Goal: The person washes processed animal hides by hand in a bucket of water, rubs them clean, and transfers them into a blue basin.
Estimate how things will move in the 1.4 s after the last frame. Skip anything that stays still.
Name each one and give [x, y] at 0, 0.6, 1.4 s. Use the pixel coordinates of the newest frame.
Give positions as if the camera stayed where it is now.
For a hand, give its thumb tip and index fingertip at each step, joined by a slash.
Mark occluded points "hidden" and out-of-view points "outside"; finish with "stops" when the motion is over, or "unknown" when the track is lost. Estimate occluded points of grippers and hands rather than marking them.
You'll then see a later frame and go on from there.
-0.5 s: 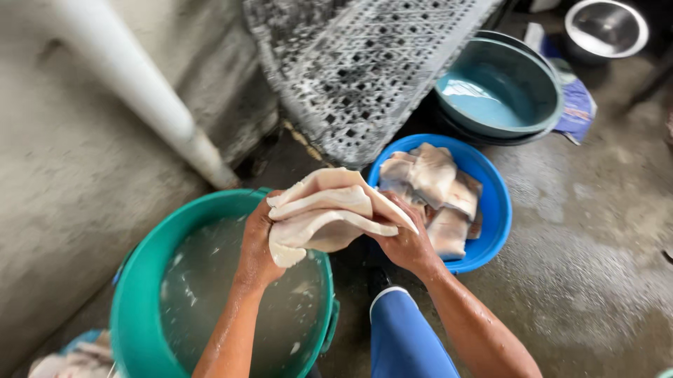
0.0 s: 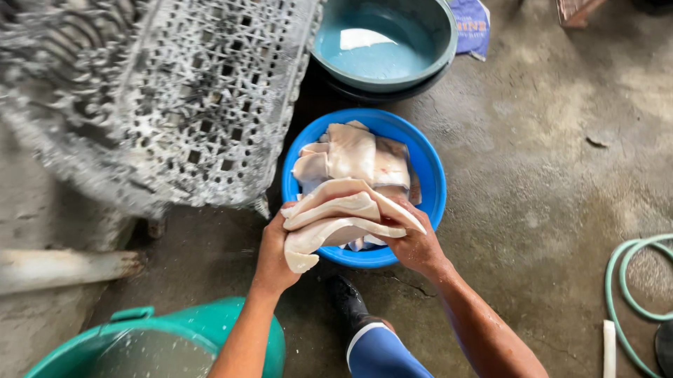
bundle of pale animal hides: [342, 220] [379, 206] [369, 200]
left hand: [321, 246]/[315, 207] [366, 210]/[364, 195] [356, 221]/[358, 208]
right hand: [370, 230]/[371, 204] [395, 220]/[397, 201] [365, 214]/[367, 192]

